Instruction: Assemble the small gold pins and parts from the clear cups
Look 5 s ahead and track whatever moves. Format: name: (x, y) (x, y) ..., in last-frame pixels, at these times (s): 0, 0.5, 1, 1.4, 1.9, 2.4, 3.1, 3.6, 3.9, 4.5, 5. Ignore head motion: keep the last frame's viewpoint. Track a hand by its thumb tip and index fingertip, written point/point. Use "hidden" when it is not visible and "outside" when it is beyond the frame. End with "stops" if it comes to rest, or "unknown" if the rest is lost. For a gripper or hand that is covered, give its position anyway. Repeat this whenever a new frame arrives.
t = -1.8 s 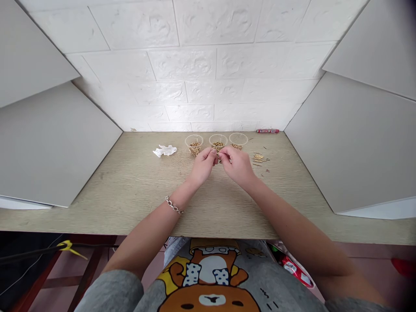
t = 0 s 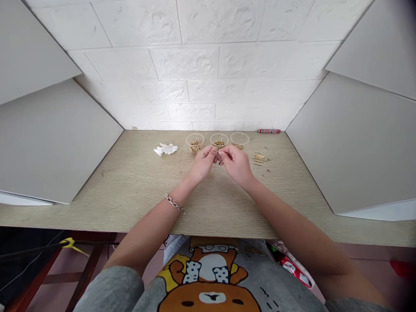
left hand: (217, 148)/(215, 160) (218, 147)/(215, 159) (217, 147)/(215, 159) (218, 147)/(214, 160) (217, 151)/(212, 162) (218, 153)/(211, 163) (218, 149)/(211, 161) (220, 149)/(214, 162) (219, 146)/(219, 158) (210, 141)/(214, 153) (194, 135)/(199, 147)
right hand: (220, 153)/(220, 157) (218, 149)/(220, 156) (218, 149)/(220, 155) (219, 151)/(220, 156) (221, 155)/(220, 158) (220, 156)/(220, 161) (220, 154)/(218, 157) (220, 153)/(219, 157) (222, 152)/(221, 156) (230, 143)/(229, 146) (249, 134)/(248, 140)

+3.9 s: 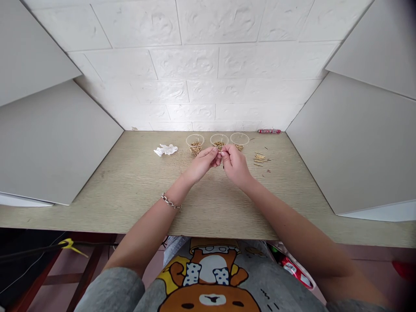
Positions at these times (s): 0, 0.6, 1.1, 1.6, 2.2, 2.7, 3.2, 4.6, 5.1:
small gold pin: (220, 152) (220, 148) hidden hidden (224, 149) (243, 140) (231, 144) (219, 150) (219, 151)
left hand: (219, 147)/(219, 158) (210, 141)/(214, 154) (194, 135)/(199, 148) (201, 137)/(207, 153) (221, 149)/(222, 160) (183, 135)/(224, 142) (212, 140)/(221, 161) (218, 149)/(217, 157) (218, 150)/(218, 158)
right hand: (222, 152)/(221, 156) (230, 143)/(229, 146) (249, 135)/(248, 140) (238, 140)/(240, 143) (224, 145)/(226, 148) (246, 134)/(249, 135) (234, 139)/(235, 142) (223, 151)/(219, 153) (224, 151)/(221, 153)

